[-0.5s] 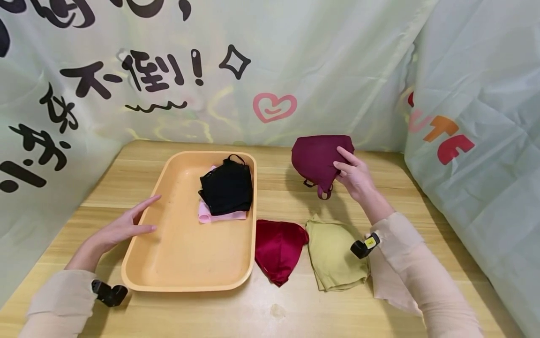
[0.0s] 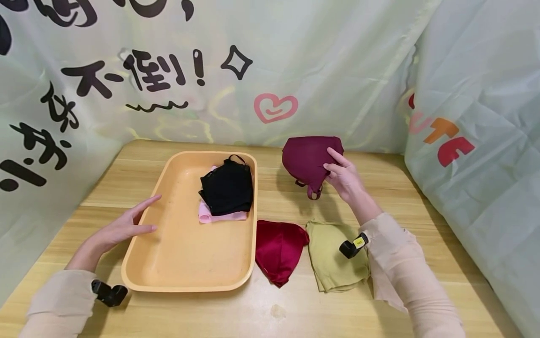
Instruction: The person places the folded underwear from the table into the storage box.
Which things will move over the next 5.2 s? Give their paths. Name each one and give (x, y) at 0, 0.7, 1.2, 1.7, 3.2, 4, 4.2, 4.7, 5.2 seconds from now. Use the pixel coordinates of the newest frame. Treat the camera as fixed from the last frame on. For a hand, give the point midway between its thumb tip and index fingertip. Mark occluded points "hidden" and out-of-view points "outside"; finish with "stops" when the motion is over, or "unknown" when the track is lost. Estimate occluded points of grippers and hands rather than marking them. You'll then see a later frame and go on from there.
folded plum purple bra: (310, 161) (291, 159) (277, 159) (256, 160) (234, 174) stops
right hand: (332, 157) (312, 154) (299, 155) (279, 156) (251, 171) (245, 174) (242, 175) (247, 173) (256, 180)

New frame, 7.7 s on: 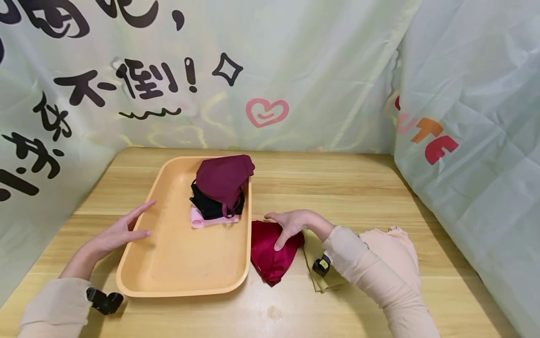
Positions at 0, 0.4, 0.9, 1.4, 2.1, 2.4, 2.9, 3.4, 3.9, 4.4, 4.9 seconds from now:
folded red satin bra: (273, 250) (274, 247) (276, 240) (283, 229) (290, 211) (287, 196) (276, 188) (259, 192) (246, 197) (232, 204) (227, 209)
right hand: (273, 233) (273, 229) (276, 224) (279, 216) (289, 199) (292, 184) (284, 176) (266, 181) (255, 187) (238, 196) (233, 206)

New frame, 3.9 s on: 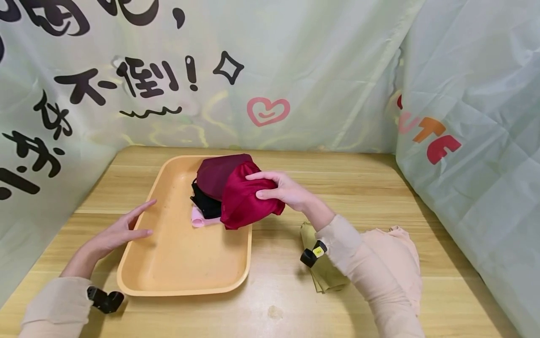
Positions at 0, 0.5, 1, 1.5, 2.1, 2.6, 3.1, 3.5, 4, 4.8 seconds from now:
folded red satin bra: (247, 196) (233, 203) (228, 209) (225, 218) (220, 240) (216, 245) (213, 247) stops
right hand: (255, 187) (239, 195) (234, 206) (228, 216) (222, 227) (217, 231) (215, 232) (218, 229) (225, 226) (240, 223)

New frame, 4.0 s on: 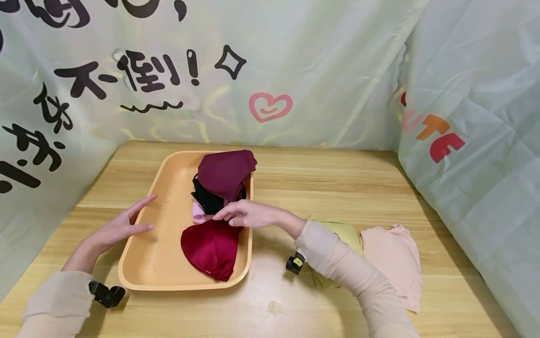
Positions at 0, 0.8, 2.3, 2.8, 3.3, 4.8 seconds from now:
right hand: (226, 222) (241, 220) (275, 218) (287, 217) (295, 217) (321, 217)

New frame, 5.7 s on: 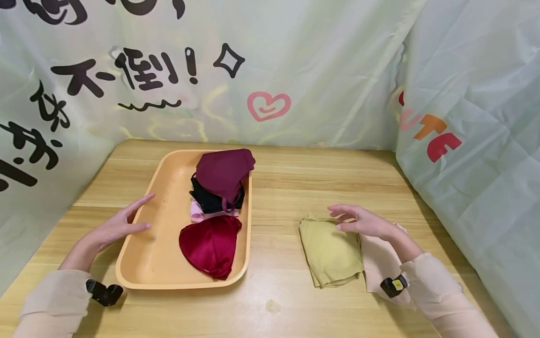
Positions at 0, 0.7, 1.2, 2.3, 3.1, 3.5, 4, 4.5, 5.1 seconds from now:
folded yellow-green bra: (331, 251) (331, 251) (332, 250) (331, 246) (328, 238) (326, 235) (322, 227) (316, 217) (301, 208)
right hand: (338, 219) (342, 227) (342, 229) (334, 229) (336, 228) (338, 232) (336, 222) (334, 211) (321, 204)

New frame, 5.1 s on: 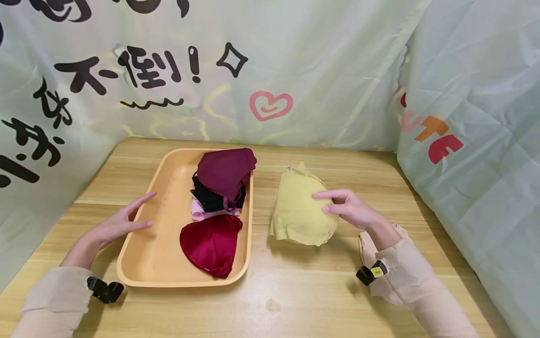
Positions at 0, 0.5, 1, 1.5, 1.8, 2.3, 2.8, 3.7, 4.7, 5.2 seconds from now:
folded yellow-green bra: (305, 207) (289, 203) (271, 200) (254, 202) (244, 206) (230, 215) (213, 233) (213, 241) stops
right hand: (323, 204) (308, 198) (290, 194) (271, 196) (260, 200) (243, 209) (220, 228) (234, 216) (259, 214) (286, 221)

